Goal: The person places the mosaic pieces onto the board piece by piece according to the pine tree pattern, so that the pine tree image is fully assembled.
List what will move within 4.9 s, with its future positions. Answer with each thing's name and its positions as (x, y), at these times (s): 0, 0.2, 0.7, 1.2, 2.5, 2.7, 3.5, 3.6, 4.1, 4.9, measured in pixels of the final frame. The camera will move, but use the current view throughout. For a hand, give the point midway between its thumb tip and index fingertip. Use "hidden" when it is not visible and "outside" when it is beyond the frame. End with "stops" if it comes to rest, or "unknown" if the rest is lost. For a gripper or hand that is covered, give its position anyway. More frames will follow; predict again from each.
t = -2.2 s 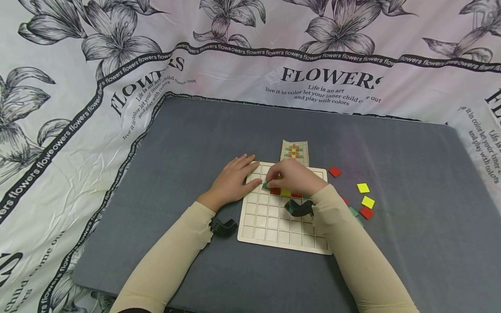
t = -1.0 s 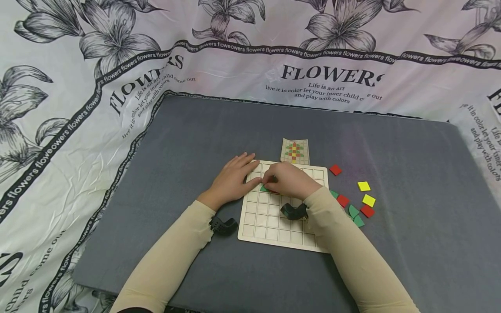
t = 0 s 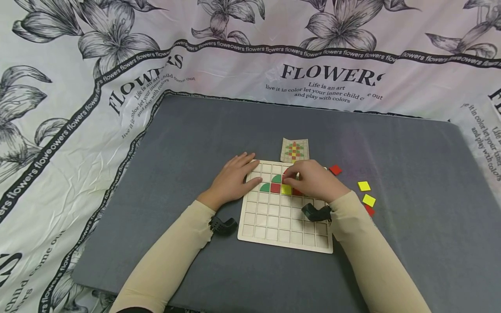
red square tile: (336, 170) (336, 170) (336, 170) (336, 170) (338, 169) (333, 170) (302, 186) (299, 186) (288, 196) (286, 200)
right hand: (287, 182) (296, 180) (321, 172) (336, 165) (338, 171) (333, 172) (308, 187) (305, 188) (294, 197) (290, 200)

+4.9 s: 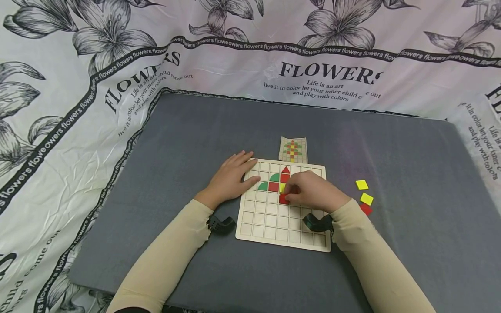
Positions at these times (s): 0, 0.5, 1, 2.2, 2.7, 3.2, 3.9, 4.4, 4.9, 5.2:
green quarter-circle tile: hidden hidden hidden (331, 194) (331, 195) (330, 191) (307, 191) (290, 192) (277, 192) (274, 195)
right hand: (289, 199) (290, 200) (302, 192) (331, 194) (331, 196) (331, 192) (313, 193) (297, 193) (282, 193) (279, 195)

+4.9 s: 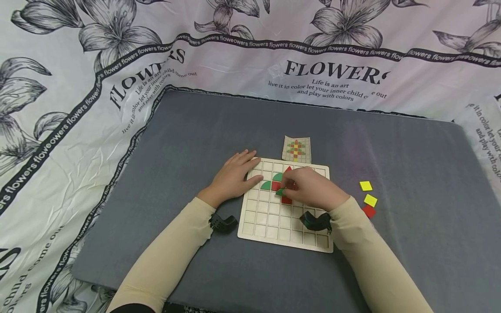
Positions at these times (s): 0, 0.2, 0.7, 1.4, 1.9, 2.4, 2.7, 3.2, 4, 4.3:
right hand: (286, 193) (282, 195) (280, 197) (281, 195) (289, 197) (304, 197) (317, 195) (334, 204) (350, 220) (348, 222)

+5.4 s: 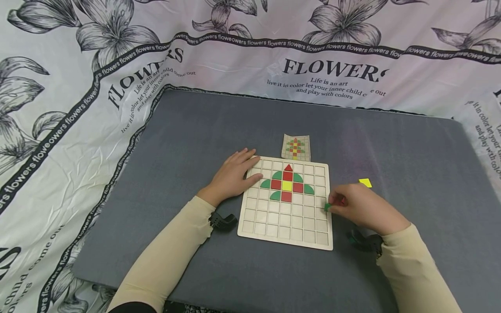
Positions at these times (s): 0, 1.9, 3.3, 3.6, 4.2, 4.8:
green quarter-circle tile: (328, 207) (296, 198) stops
right hand: (333, 209) (302, 199) (318, 188) (330, 181) (355, 176) (366, 183)

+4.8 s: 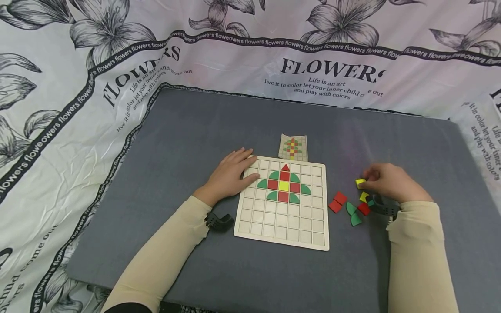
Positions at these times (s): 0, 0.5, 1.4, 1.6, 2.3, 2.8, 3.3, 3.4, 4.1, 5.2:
yellow square tile: (361, 183) (360, 181) (339, 179) (332, 180) (310, 184) (296, 190) (285, 202) (282, 205) stops
right hand: (363, 184) (361, 184) (342, 183) (335, 182) (315, 186) (300, 191) (289, 200) (286, 203) (285, 207) (303, 198)

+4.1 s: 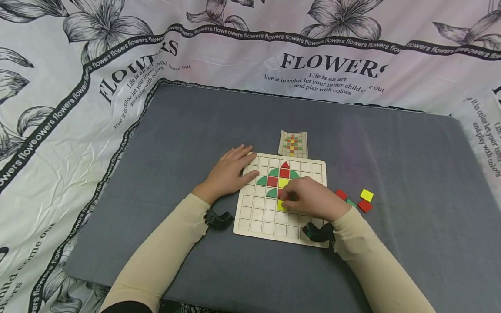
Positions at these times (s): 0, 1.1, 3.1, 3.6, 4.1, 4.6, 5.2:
red square tile: hidden hidden (334, 206) (326, 205) (301, 200) (280, 200) (271, 203)
right hand: (285, 204) (304, 195) (335, 210) (328, 208) (304, 205) (286, 203) (276, 201)

